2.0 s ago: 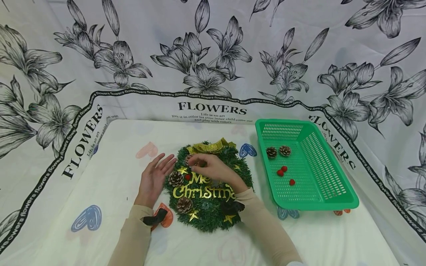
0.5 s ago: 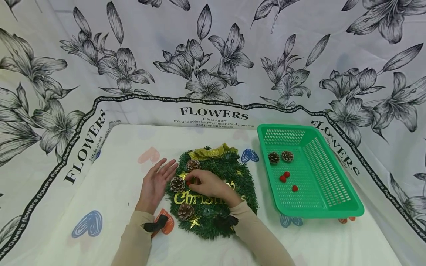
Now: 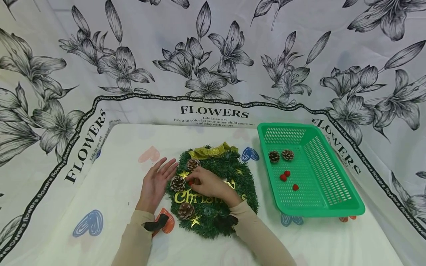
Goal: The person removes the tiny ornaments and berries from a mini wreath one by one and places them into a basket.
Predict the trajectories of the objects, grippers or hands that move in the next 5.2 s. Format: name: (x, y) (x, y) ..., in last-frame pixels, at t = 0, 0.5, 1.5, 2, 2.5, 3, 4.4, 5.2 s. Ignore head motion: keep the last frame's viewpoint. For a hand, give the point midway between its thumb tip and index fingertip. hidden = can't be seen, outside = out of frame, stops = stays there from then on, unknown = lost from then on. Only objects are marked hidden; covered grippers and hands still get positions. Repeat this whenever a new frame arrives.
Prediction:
small red berry: (190, 183) (191, 183) (191, 180) (193, 178) (198, 175) (204, 171) (221, 163) (237, 156)
right hand: (183, 184) (184, 185) (184, 184) (186, 180) (192, 177) (196, 175) (212, 167) (230, 157)

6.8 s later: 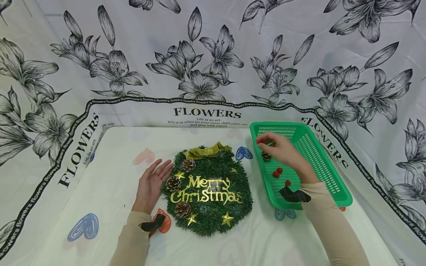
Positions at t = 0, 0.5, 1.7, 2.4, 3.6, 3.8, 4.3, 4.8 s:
small red berry: (259, 142) (264, 139) (272, 138) hidden hidden hidden hidden hidden
right hand: (253, 143) (258, 141) (267, 139) (268, 143) (256, 140) (250, 142) (232, 151) (216, 160)

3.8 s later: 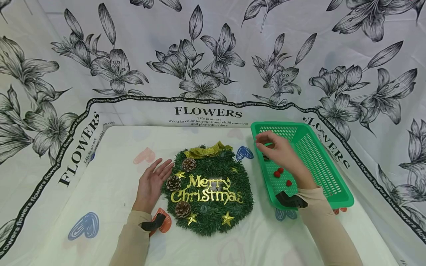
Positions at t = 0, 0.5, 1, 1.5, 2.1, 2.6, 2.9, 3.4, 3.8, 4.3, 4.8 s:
right hand: (252, 142) (233, 151) (217, 160) (204, 170) (193, 178) (188, 186) (182, 193) (177, 200) (176, 205) (175, 210) (175, 210)

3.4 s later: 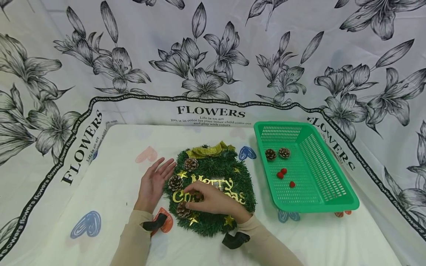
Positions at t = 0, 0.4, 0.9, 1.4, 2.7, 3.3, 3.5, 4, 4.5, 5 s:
white-tipped brown pine cone: (184, 209) (184, 209) (184, 208) (185, 208) (186, 205) (187, 203) (188, 202) (195, 198) (196, 193) (202, 187)
right hand: (179, 200) (177, 205) (177, 211) (176, 211) (177, 206) (177, 204) (178, 203) (185, 199) (187, 194) (191, 189)

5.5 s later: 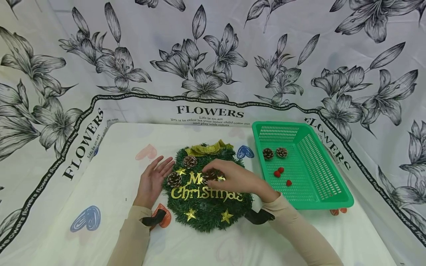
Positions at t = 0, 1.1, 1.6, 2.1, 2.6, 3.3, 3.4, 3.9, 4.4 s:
white-tipped brown pine cone: (210, 176) (233, 157) (244, 150) (254, 144) (263, 139) (273, 136) (273, 135) (277, 136) (277, 137)
right hand: (200, 179) (225, 157) (237, 148) (247, 142) (257, 136) (266, 133) (267, 132) (270, 133) (271, 134)

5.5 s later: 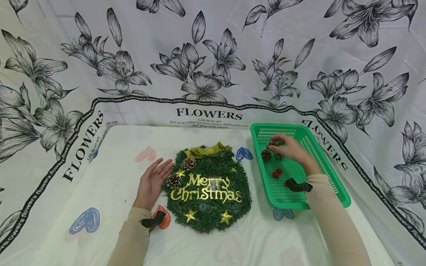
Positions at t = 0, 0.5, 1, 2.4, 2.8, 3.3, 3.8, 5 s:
white-tipped brown pine cone: (273, 146) (272, 148) (275, 163) stops
right hand: (266, 143) (266, 145) (266, 145) (229, 127) (219, 127) (207, 128) (199, 132) (190, 143)

